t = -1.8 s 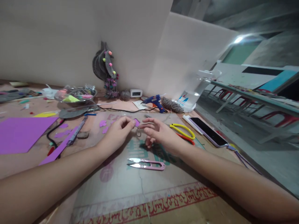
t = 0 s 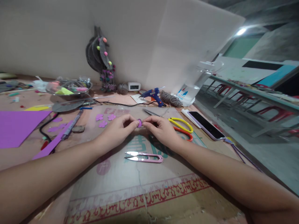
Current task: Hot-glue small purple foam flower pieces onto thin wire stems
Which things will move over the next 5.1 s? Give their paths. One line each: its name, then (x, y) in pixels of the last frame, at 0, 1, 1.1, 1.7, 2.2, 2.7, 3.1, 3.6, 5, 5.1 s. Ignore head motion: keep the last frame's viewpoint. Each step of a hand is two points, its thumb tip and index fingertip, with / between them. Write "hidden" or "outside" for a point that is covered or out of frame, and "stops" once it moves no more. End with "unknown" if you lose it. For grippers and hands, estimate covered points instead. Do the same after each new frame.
purple foam flower with wire stem: (139, 124) (140, 122) (141, 122) (140, 122) (138, 119) (138, 120) (138, 120) (137, 119) (135, 116) (136, 117)
pink thread snips: (145, 157) (145, 157) (145, 157) (145, 157) (145, 157) (145, 157) (145, 157) (135, 157) (145, 119) (145, 120)
left hand: (140, 122)/(137, 128) (142, 125)/(140, 129) (142, 126)/(141, 128) (140, 122)/(137, 127) (139, 119)/(136, 125) (139, 119)/(137, 124) (138, 119)/(136, 125) (138, 119)/(135, 124) (136, 116)/(134, 122) (136, 117)/(133, 122)
right hand: (143, 123)/(142, 125) (142, 123)/(142, 125) (143, 122)/(143, 125) (144, 120)/(143, 126) (152, 114)/(152, 119) (149, 118)/(151, 119) (147, 119)/(147, 121) (140, 166)/(139, 157) (148, 123)/(143, 114) (148, 123)/(143, 114)

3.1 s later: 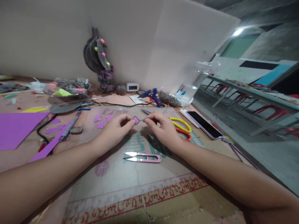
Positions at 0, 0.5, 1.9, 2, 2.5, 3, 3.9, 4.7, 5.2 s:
pink thread snips: (143, 158) (133, 157) (143, 120) (143, 120) (143, 120) (143, 121) (144, 125) hidden hidden
left hand: (136, 120)/(134, 125) (136, 119)/(133, 124) (134, 116)/(132, 122) (134, 117)/(132, 123) (135, 117)/(132, 123) (135, 118)/(133, 124) (137, 121)/(136, 125) (138, 123)/(139, 130) (137, 122)/(136, 122)
right hand: (145, 119)/(145, 121) (138, 166)/(137, 157) (146, 123)/(141, 115) (146, 123)/(141, 115) (146, 123)/(140, 116) (145, 124)/(140, 116) (145, 122)/(143, 122) (143, 124)/(143, 127) (143, 123)/(143, 126)

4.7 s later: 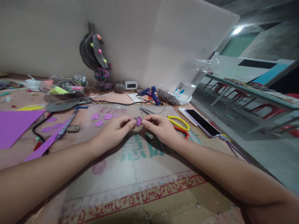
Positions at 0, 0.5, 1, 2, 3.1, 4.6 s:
left hand: (136, 121)/(137, 128) (135, 120)/(134, 120) (133, 120)/(135, 118) (136, 120)/(136, 124) (138, 122)/(137, 126) (135, 121)/(133, 121)
right hand: (141, 122)/(142, 125) (141, 121)/(141, 125) (141, 122)/(141, 124) (140, 124)/(139, 126) (140, 123)/(141, 127) (154, 111)/(149, 109)

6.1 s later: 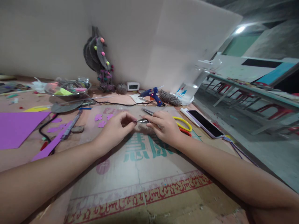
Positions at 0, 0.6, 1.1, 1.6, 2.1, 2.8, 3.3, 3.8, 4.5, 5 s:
pink thread snips: (145, 121) (145, 120) (145, 120) (145, 121) (147, 117) (145, 120) (146, 119) (148, 118) (154, 119) (154, 120)
left hand: (134, 123)/(136, 122) (135, 123)/(136, 122) (136, 121)/(135, 121) (136, 122)/(136, 122) (137, 121)/(136, 122) (137, 121)/(133, 125) (137, 121)/(134, 125) (139, 123)/(137, 127) (139, 119)/(139, 128) (139, 125)/(139, 131)
right hand: (147, 124)/(142, 117) (148, 122)/(143, 116) (148, 122)/(143, 115) (147, 123)/(142, 116) (148, 120)/(144, 113) (148, 122)/(144, 115) (148, 121)/(144, 115) (148, 122)/(145, 115) (145, 121)/(146, 124) (145, 122)/(146, 124)

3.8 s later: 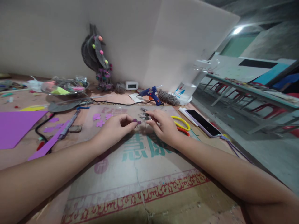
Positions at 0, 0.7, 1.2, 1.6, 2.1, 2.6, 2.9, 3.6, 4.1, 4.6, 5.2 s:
pink thread snips: (146, 117) (152, 118) (152, 119) (152, 121) (144, 121) (144, 122) (144, 121) (143, 121) stops
left hand: (138, 123)/(135, 127) (137, 118)/(137, 127) (137, 124)/(137, 130) (138, 122)/(137, 128) (134, 116)/(132, 122) stops
right hand: (147, 121)/(143, 114) (144, 121)/(145, 123) (144, 121)/(145, 123) (144, 122)/(145, 125) (146, 123)/(143, 118) stops

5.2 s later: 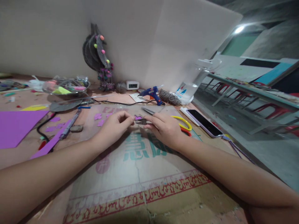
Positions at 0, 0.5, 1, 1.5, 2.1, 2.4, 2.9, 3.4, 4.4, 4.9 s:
purple foam flower with wire stem: (138, 118) (137, 117) (140, 122) (142, 122) (139, 120) stops
pink thread snips: (143, 122) (144, 123) (149, 125) (153, 120) (147, 120) (145, 120) stops
left hand: (136, 117)/(133, 123) (135, 116)/(133, 122) (138, 120)/(135, 127) (142, 122)/(141, 121) (139, 121)/(138, 122) (136, 122)/(137, 123) stops

